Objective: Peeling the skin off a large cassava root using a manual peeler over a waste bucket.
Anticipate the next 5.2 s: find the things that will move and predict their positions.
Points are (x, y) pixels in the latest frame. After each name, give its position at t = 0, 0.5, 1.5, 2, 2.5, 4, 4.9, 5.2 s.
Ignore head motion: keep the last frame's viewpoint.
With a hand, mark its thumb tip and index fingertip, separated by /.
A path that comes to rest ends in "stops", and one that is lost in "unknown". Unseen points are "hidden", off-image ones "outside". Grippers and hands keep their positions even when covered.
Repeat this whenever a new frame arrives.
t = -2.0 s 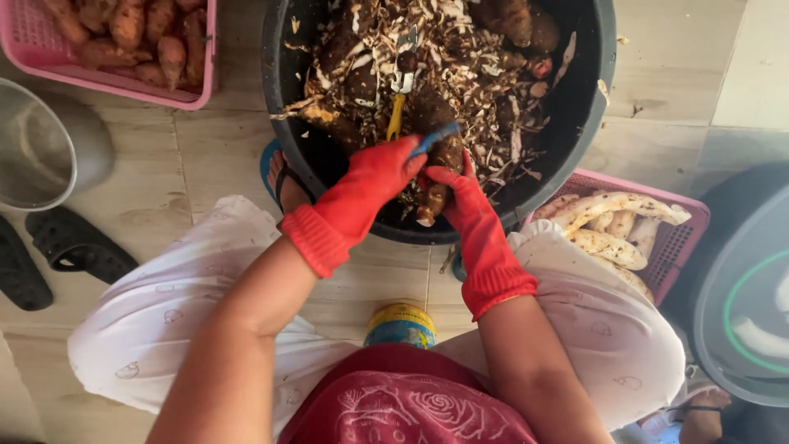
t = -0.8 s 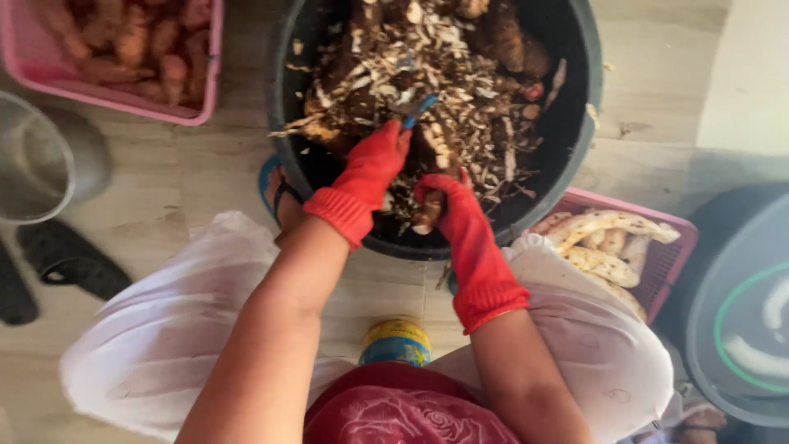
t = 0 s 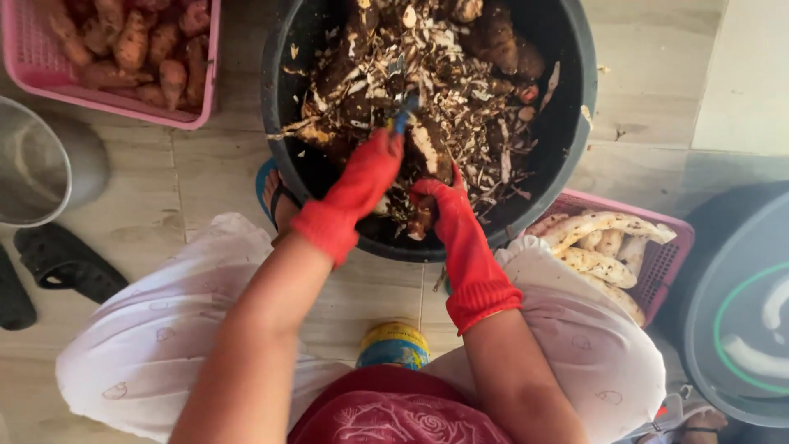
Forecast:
blue vegetable peeler: (403, 116) (392, 117) (435, 169) (413, 113) (396, 120) (429, 151) (421, 118) (412, 122)
left hand: (397, 140)/(393, 146) (384, 127)/(376, 121) (420, 180)/(407, 177) (403, 136)/(396, 138) (395, 128)/(387, 126) (411, 167)/(405, 162) (406, 142)/(398, 136) (396, 132)/(386, 128)
right hand: (406, 187)/(444, 159) (402, 196)/(427, 169) (414, 190)/(456, 146) (416, 194)/(455, 144) (416, 191)/(452, 145) (413, 187)/(436, 161) (410, 188)/(442, 154) (412, 186)/(444, 153)

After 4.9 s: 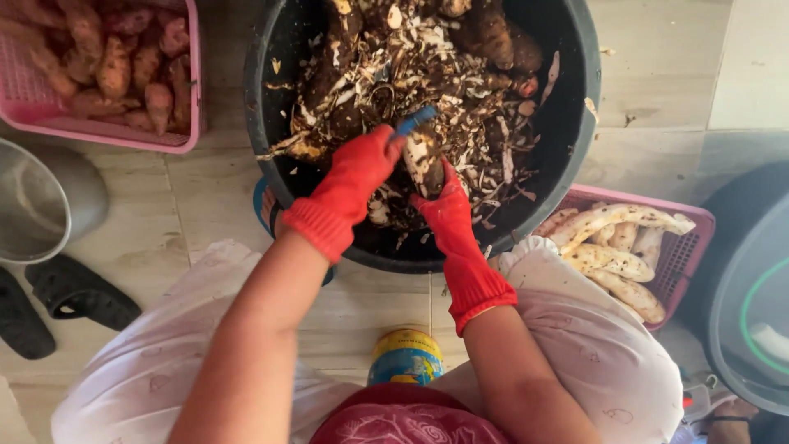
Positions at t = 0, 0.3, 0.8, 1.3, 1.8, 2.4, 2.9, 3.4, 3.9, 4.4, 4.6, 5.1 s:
blue vegetable peeler: (413, 122) (404, 127) (395, 123) (395, 122) (387, 133) (388, 116) (411, 137) (389, 125) (380, 144) (405, 127) (388, 119) (429, 146)
left hand: (399, 149)/(391, 142) (388, 139)/(379, 135) (387, 146)/(386, 152) (387, 132)/(380, 131) (382, 144)/(372, 143) (384, 132)/(376, 130) (396, 149)/(386, 141) (381, 144)/(379, 145) (375, 157)/(370, 160) (395, 155)/(388, 153) (381, 145)/(375, 142) (416, 161)/(409, 146)
right hand: (407, 195)/(439, 157) (410, 193)/(441, 155) (413, 197)/(442, 155) (416, 199)/(440, 156) (413, 200)/(439, 156) (414, 200)/(435, 154) (413, 202)/(432, 156) (413, 202)/(434, 157) (412, 205)/(435, 156) (434, 204)/(449, 158) stops

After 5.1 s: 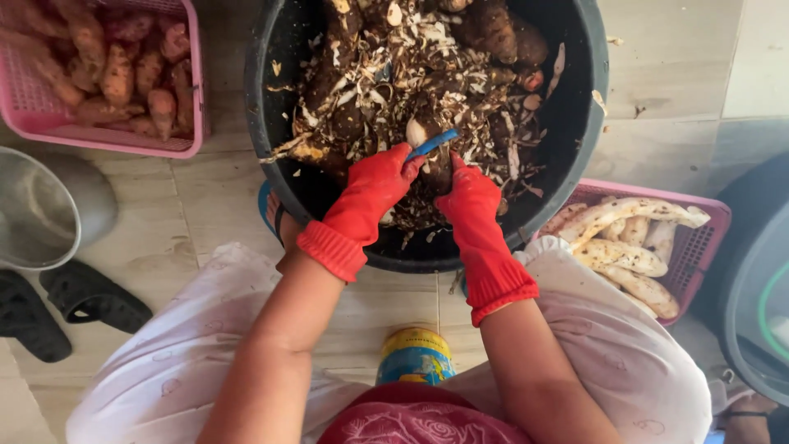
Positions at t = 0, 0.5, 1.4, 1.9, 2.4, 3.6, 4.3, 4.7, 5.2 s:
blue vegetable peeler: (432, 144) (425, 144) (389, 130) (415, 162) (409, 134) (395, 128) (403, 128) stops
large cassava root: (434, 165) (432, 167) (420, 171) (422, 177) (422, 174) (464, 165) stops
left hand: (419, 160)/(412, 145) (414, 155)/(405, 148) (381, 148)/(374, 146) (401, 175)/(387, 177) (403, 157)/(392, 149) (410, 135)/(404, 141) (401, 150)/(399, 159) (406, 136)/(402, 141) (404, 134)/(395, 133)
right hand: (439, 201)/(453, 153) (439, 202)/(450, 151) (429, 212)/(452, 165) (424, 213)/(443, 175) (415, 217)/(436, 175) (484, 152)/(503, 146) (471, 162)/(491, 153) stops

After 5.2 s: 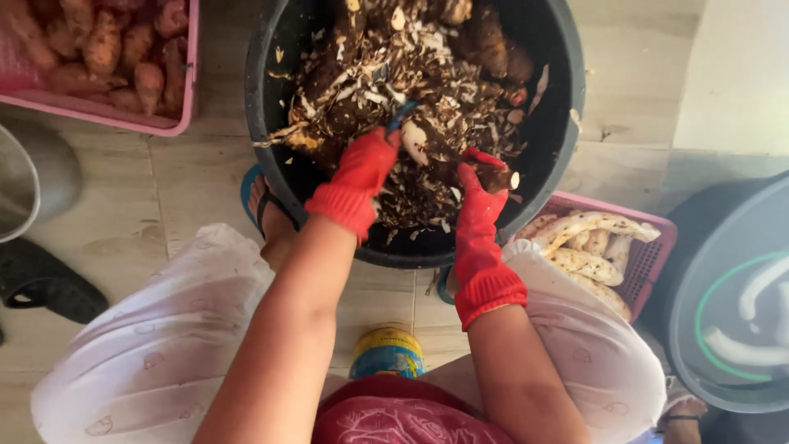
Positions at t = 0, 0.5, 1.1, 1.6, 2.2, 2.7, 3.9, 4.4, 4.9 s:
blue vegetable peeler: (398, 118) (387, 126) (385, 129) (425, 136) (419, 147) (422, 153) (388, 130) (379, 126) (378, 122)
large cassava root: (449, 162) (446, 160) (443, 152) (450, 150) (441, 159) (435, 159) (419, 167) (428, 162) (436, 154)
left hand: (400, 129)/(388, 129) (391, 128)/(381, 131) (388, 140)/(377, 147) (416, 151)/(406, 141) (413, 155)/(402, 156) (413, 164)/(402, 156) (383, 138)/(377, 147) (376, 135)/(368, 142) (379, 135)/(378, 151)
right hand: (462, 159)/(481, 152) (457, 159)/(476, 149) (449, 162)/(471, 153) (451, 161)/(475, 149) (437, 168)/(458, 158) (426, 175)/(440, 163) (414, 187)/(419, 178) (418, 183)/(428, 172) (443, 162)/(461, 150)

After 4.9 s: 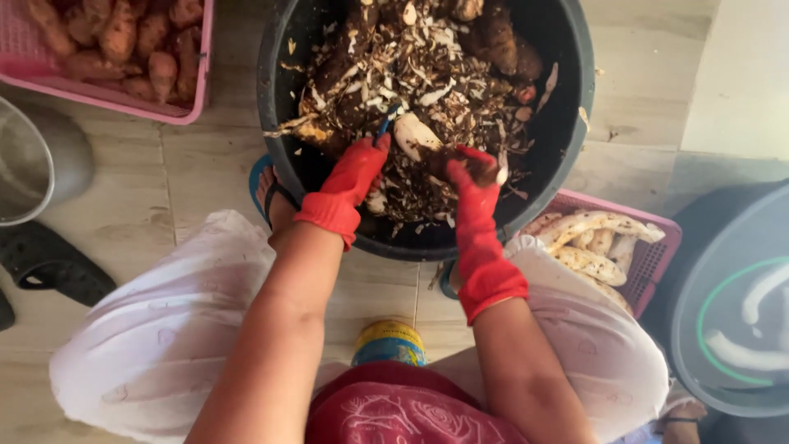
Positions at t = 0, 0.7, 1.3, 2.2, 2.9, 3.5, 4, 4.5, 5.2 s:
blue vegetable peeler: (386, 125) (442, 94) (476, 99) (463, 55) (482, 102) (499, 163) outside (474, 100) (456, 15)
large cassava root: (443, 157) (470, 147) (487, 142) (492, 141) (507, 134) (517, 127) (489, 149) (493, 139) (488, 140)
left hand: (387, 137)/(385, 153) (438, 143)/(439, 136) (438, 136)/(422, 126) (437, 115)/(428, 107) (442, 135)/(435, 148) (466, 184)/(462, 155) (416, 63)/(397, 62) (450, 136)/(426, 132) (433, 96)/(419, 84)
right hand: (449, 165)/(467, 153) (486, 106)/(469, 96) (524, 101)/(469, 121) (528, 90)/(478, 106) (539, 95)/(488, 111) (548, 95)/(489, 105) (530, 101)/(466, 128) (536, 102)/(473, 130) (522, 104)/(468, 126)

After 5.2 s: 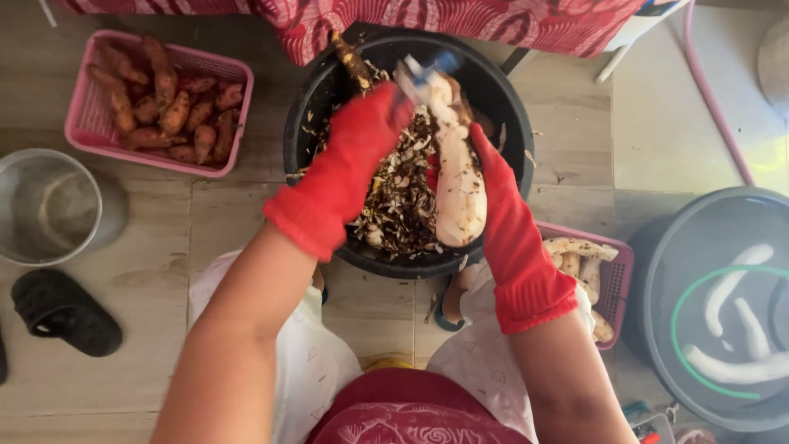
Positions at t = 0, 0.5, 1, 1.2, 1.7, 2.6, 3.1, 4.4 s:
blue vegetable peeler: (425, 74) (446, 159) (432, 122) (438, 150) (414, 78) (440, 114) (424, 83) (381, 56)
large cassava root: (456, 157) (466, 146) (463, 156) (464, 160) (453, 167) (467, 157) (449, 176) (411, 166)
left hand: (415, 122)/(405, 121) (430, 172)/(421, 177) (412, 134)/(407, 148) (424, 167)/(410, 167) (405, 109)/(393, 111) (410, 127)/(414, 125) (416, 113)/(411, 119) (382, 85)/(386, 94)
right hand: (476, 129)/(441, 148) (480, 127)/(443, 144) (482, 129)/(442, 148) (483, 135)/(445, 155) (467, 137)/(426, 159) (488, 133)/(440, 142) (461, 147)/(426, 170) (402, 208)/(398, 170)

